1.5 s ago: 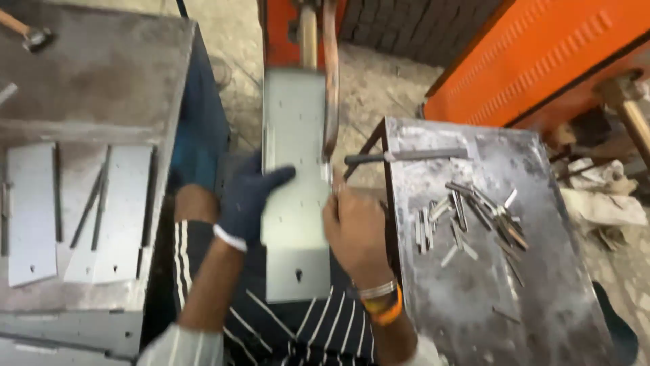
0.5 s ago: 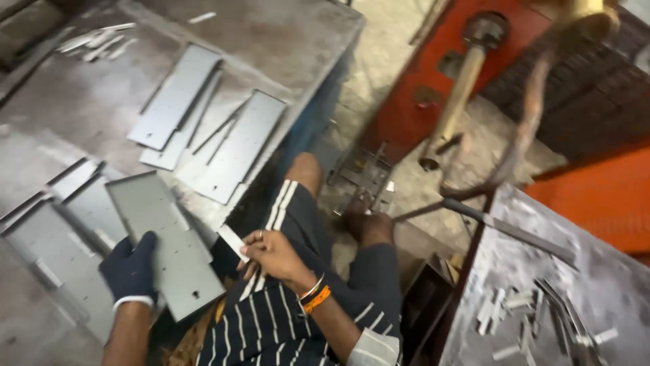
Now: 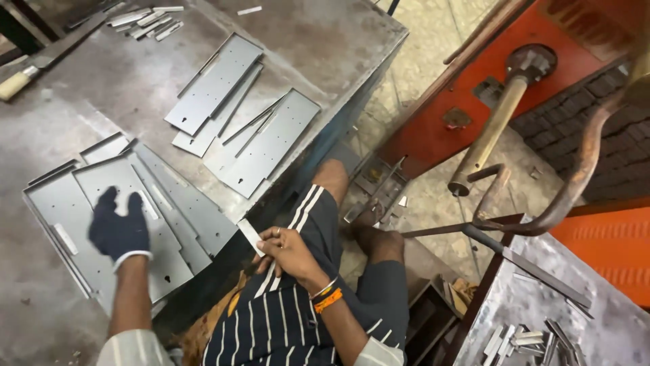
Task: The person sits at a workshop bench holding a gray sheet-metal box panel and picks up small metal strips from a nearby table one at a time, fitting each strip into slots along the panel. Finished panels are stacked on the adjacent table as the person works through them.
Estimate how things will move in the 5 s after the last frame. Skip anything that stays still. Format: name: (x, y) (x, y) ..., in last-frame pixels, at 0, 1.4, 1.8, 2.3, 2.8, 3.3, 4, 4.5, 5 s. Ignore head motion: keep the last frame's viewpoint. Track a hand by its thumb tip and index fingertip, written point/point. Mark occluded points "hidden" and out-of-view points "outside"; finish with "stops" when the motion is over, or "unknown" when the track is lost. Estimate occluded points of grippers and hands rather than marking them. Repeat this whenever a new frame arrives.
gray sheet-metal panel: (270, 142) (299, 152) (374, 230) (374, 250) (372, 250) (370, 247) (391, 242) (399, 243) (403, 246)
flat metal spacer bar: (252, 237) (372, 216) (466, 297) (479, 323) (480, 329) (489, 329) (424, 262) (419, 258) (442, 261)
small metal strip: (516, 331) (516, 331) (516, 331) (516, 331) (511, 327) (516, 322) (502, 299) (482, 264) (500, 256)
left hand: (138, 199)/(117, 193) (298, 154)/(296, 136) (373, 205)/(375, 210) (374, 221)/(376, 226) (373, 224)/(374, 227) (372, 222)/(373, 224) (390, 242)/(391, 240) (397, 244)/(396, 240) (399, 239)/(399, 235)
right hand: (260, 244)/(258, 244) (375, 229)/(373, 215) (456, 287)/(455, 292) (473, 321)/(484, 330) (474, 326)/(486, 336) (483, 326)/(491, 334) (413, 259)/(424, 255) (415, 260)/(423, 248) (439, 256)/(453, 251)

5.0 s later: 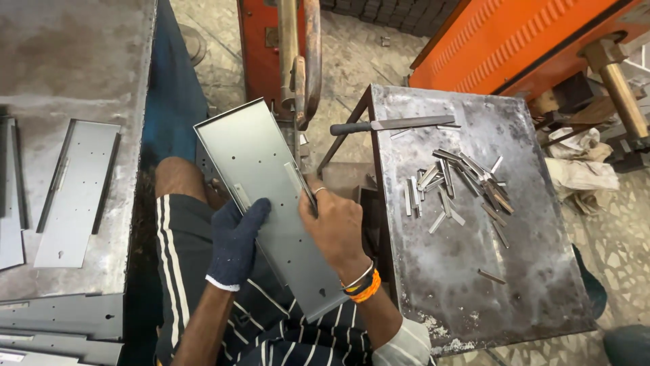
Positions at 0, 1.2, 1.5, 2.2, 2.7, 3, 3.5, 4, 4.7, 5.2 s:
gray sheet-metal panel: (274, 208) (290, 196) (293, 188) (275, 157) (282, 170) (228, 195) (12, 354) outside stops
gray sheet-metal panel: (77, 193) (77, 193) (77, 193) (77, 193) (77, 193) (77, 193) (77, 193) (77, 193) (121, 217) (90, 186)
flat metal spacer bar: (309, 198) (324, 175) (328, 170) (318, 175) (249, 222) (208, 250) (140, 296) (139, 241) (170, 244) (203, 211)
small metal strip: (295, 179) (317, 153) (320, 143) (301, 119) (310, 126) (256, 158) (11, 312) outside outside outside
left hand: (264, 206)/(266, 201) (285, 198)/(281, 177) (286, 188)/(282, 167) (268, 142)/(266, 125) (269, 165)/(269, 147) (223, 193)/(215, 171) (6, 350)/outside (37, 306)/outside (161, 221)/(148, 221) (100, 195)/(115, 180)
right hand: (303, 196)/(312, 182) (315, 169)/(320, 152) (318, 166)/(325, 159) (312, 176)/(315, 152) (317, 190)/(324, 177) (263, 179)/(282, 188) (158, 292)/(167, 294) (140, 255)/(131, 243) (169, 249)/(162, 242) (203, 218)/(201, 216)

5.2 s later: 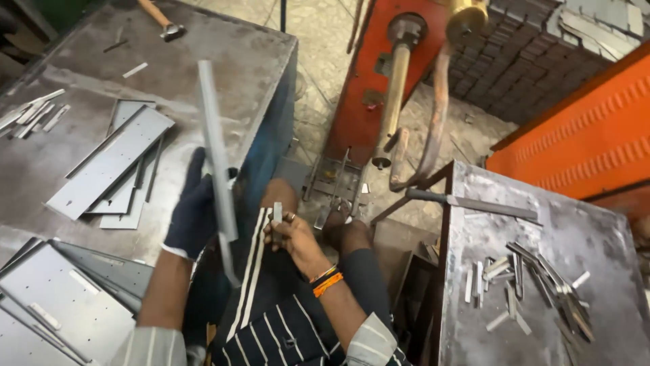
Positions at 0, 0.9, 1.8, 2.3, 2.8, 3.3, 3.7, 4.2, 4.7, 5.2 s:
gray sheet-metal panel: (217, 171) (320, 244) (333, 253) (352, 241) (354, 243) (355, 242) (369, 235) (380, 223) (381, 230) (377, 196)
flat metal spacer bar: (277, 217) (460, 286) (459, 286) (376, 253) (362, 230) (391, 242) (400, 238) (409, 216) stops
small metal strip: (468, 285) (468, 285) (475, 273) (385, 231) (376, 226) (405, 225) (417, 213) (430, 193) (428, 197) (425, 181)
left hand: (216, 179)/(226, 171) (299, 215)/(306, 215) (313, 223)/(317, 225) (340, 234)/(341, 225) (346, 238)/(348, 230) (345, 239)/(346, 230) (359, 242)/(356, 218) (372, 215)/(369, 194) (371, 217)/(369, 197) (369, 178)/(369, 163)
right hand: (276, 223)/(274, 221) (455, 285)/(465, 286) (455, 284)/(461, 291) (369, 253)/(379, 245) (365, 235)/(369, 231) (384, 240)/(403, 227) (394, 235)/(402, 218) (404, 212)/(412, 198) (403, 213)/(410, 200) (401, 215)/(412, 190)

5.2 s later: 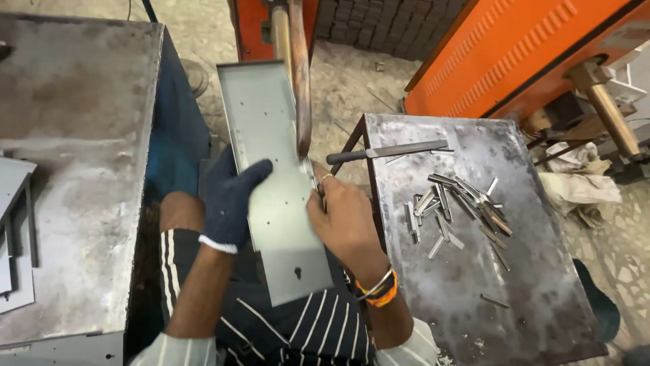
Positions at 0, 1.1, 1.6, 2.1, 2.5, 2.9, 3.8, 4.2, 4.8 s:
gray sheet-metal panel: (274, 183) (264, 199) (116, 318) outside outside outside hidden hidden hidden
gray sheet-metal panel: hidden hidden hidden outside outside outside outside (43, 229) (14, 207)
gray sheet-metal panel: hidden outside outside outside outside outside (13, 238) (99, 239) (106, 225)
gray sheet-metal panel: hidden hidden outside outside outside outside outside (78, 230) (100, 209)
flat metal spacer bar: (320, 193) (312, 210) (165, 296) (147, 320) (139, 280) (152, 285) (149, 283) (146, 289) (287, 239)
small metal strip: (304, 158) (295, 167) hidden hidden hidden hidden hidden hidden hidden
left hand: (267, 164)/(265, 147) (253, 194)/(253, 174) (110, 313)/(98, 308) outside (59, 300)/(25, 297) (80, 238)/(15, 198) (45, 216)/outside (114, 220)/(56, 212) (10, 197)/(24, 194)
right hand: (311, 192)/(317, 162) (298, 210)/(313, 203) (180, 303)/(199, 301) (158, 320)/(162, 319) (135, 286)/(130, 287) (146, 287)/(142, 289) (142, 283)/(138, 287) (139, 289)/(138, 294) (283, 243)/(275, 239)

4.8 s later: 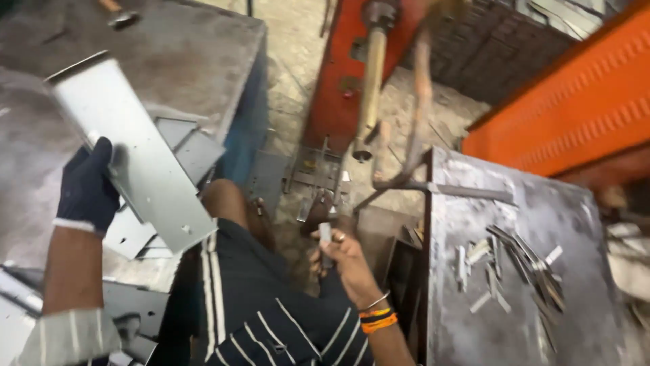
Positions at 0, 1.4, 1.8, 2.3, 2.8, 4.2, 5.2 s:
gray sheet-metal panel: (132, 153) (365, 259) (351, 249) (354, 250) (357, 249) (370, 212) (359, 202)
flat metal spacer bar: (325, 242) (447, 264) (353, 252) (352, 248) (375, 243) (393, 211) (388, 215)
small metal strip: hidden (452, 250) (338, 233) (342, 235) (366, 223) (385, 187) (382, 188)
left hand: (110, 146)/(119, 146) (330, 233)/(332, 231) (329, 242)/(330, 239) (332, 246)/(332, 241) (334, 242)/(333, 226) (354, 190)/(350, 173) (352, 172)/(348, 156)
right hand: (321, 245)/(313, 239) (432, 256)/(437, 261) (344, 255)/(356, 246) (350, 252)/(354, 237) (368, 241)/(375, 226) (384, 206)/(391, 186) (379, 224)/(388, 232)

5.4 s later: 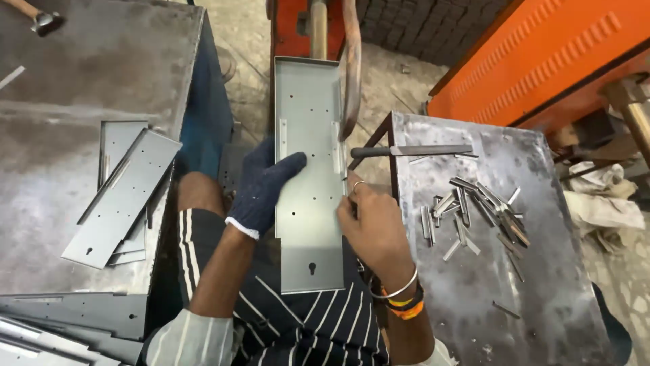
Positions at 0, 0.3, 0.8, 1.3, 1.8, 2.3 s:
gray sheet-metal panel: (310, 175) (311, 170) (311, 163) (280, 195) (130, 276) outside
flat metal spacer bar: (349, 193) (350, 185) (350, 181) (258, 224) (170, 264) (169, 285)
small metal strip: (337, 147) (339, 146) (339, 132) (308, 165) (133, 239) hidden
left hand: (303, 158)/(303, 143) (302, 152)/(301, 139) (304, 148)/(303, 137) (271, 172)/(271, 161) (113, 269)/(104, 266) outside
right hand: (343, 201)/(352, 201) (344, 193)/(347, 175) (345, 188)/(348, 161) (307, 208)/(317, 200) (169, 273)/(197, 271) (173, 284)/(171, 283)

